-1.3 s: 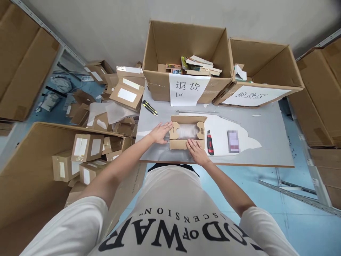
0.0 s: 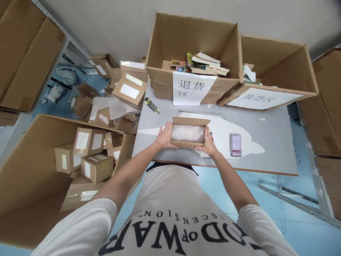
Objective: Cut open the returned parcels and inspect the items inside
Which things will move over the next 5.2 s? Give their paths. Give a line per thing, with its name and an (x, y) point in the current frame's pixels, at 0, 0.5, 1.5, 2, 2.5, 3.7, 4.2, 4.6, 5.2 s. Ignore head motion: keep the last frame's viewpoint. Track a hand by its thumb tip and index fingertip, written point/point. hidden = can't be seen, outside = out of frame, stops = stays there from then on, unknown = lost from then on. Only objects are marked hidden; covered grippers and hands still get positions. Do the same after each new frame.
small cardboard box with notched flaps: (189, 133) (189, 136) (189, 136) (191, 137) (190, 137) (178, 138) (191, 135) stops
white foam wrapping sleeve: (188, 134) (184, 135) (181, 135) hidden hidden (204, 127) (198, 149) (191, 147) (157, 133)
pink illustrated book: hidden hidden hidden hidden hidden (207, 127) (194, 142) (201, 144) (212, 140)
left hand: (178, 149)/(172, 125) (181, 152)/(180, 134) (181, 150)/(177, 140) (183, 151)/(177, 140) (183, 148)/(178, 139) (180, 145)/(171, 125) (187, 140)/(189, 136) unknown
right hand: (195, 148)/(207, 129) (192, 137)/(188, 130) (189, 137)/(189, 132) unknown

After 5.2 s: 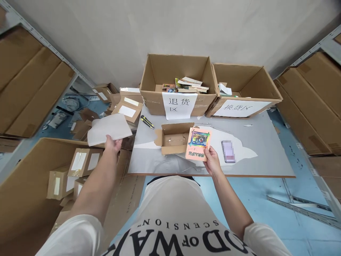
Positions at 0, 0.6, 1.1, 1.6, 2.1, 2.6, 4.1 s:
white foam wrapping sleeve: (147, 137) (120, 129) stops
pink illustrated book: (198, 144) (189, 152) (186, 141) (189, 143) (184, 139) (184, 144) (183, 139)
right hand: (205, 148)/(202, 145) (193, 147)/(188, 142) (196, 146)/(192, 141) (197, 149)/(194, 145) (187, 156)/(184, 149) (193, 152)/(194, 143) (190, 154)/(192, 144)

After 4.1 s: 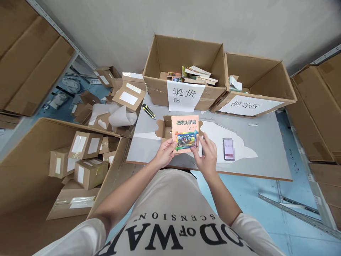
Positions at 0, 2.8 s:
small cardboard box with notched flaps: (176, 128) (100, 117)
right hand: (191, 149)/(194, 139) (100, 125)/(108, 110)

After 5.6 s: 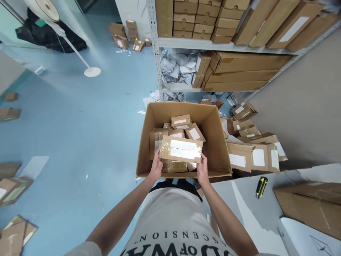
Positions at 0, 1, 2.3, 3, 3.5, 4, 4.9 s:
taped cardboard parcel with white labels: (181, 149) outside outside outside outside (257, 255) outside
left hand: (161, 162)/(162, 146) (272, 252)/(270, 225) (251, 242)/(251, 234) (266, 243)/(260, 234) (260, 243)/(254, 230) unknown

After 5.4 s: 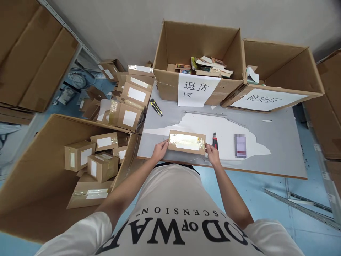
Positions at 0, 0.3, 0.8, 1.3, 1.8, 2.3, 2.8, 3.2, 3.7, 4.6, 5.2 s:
red and black utility knife: (215, 142) (215, 142) (215, 142) (215, 142) (215, 142) (215, 142) (215, 142) (215, 142) (215, 138) (210, 123) (172, 130)
left hand: (169, 144)/(169, 140) (171, 151)/(170, 143) (169, 145)/(169, 141) (171, 143)/(170, 136) (167, 149)/(167, 142) (169, 150)/(169, 144) (171, 138)/(170, 138) (173, 139)/(172, 135) (172, 139)/(169, 133) (181, 152)/(183, 142) (181, 155)/(182, 142)
right hand: (207, 146)/(203, 144) (200, 155)/(201, 148) (202, 151)/(200, 150) (201, 144)/(200, 147) (201, 154)/(202, 147) (199, 154)/(198, 149) (203, 140)/(202, 144) (203, 137)/(203, 141) (212, 139)/(211, 140) (213, 134)/(213, 126) (187, 139)/(179, 132)

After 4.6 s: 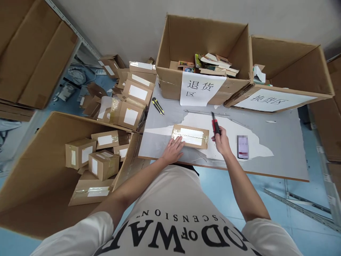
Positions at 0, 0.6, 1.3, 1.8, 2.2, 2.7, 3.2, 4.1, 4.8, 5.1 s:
red and black utility knife: (216, 127) (175, 134) (178, 134) (187, 136) (214, 142) (232, 145) (223, 149) (221, 162) (230, 167) (218, 161)
left hand: (183, 154)/(185, 143) (183, 156)/(185, 143) (183, 157)/(184, 144) (184, 158)/(185, 144) (185, 159)/(185, 144) (183, 155)/(185, 143) (188, 150)/(187, 129) (189, 148)/(186, 129) (184, 134)/(184, 125) unknown
right hand: (216, 135)/(216, 128) (190, 140)/(182, 133) (194, 139)/(182, 134) (201, 141)/(189, 137) (234, 148)/(216, 142) (232, 152)/(231, 142) (219, 153)/(218, 146) (218, 166)/(216, 156) (224, 166)/(221, 164) (212, 154)/(211, 151)

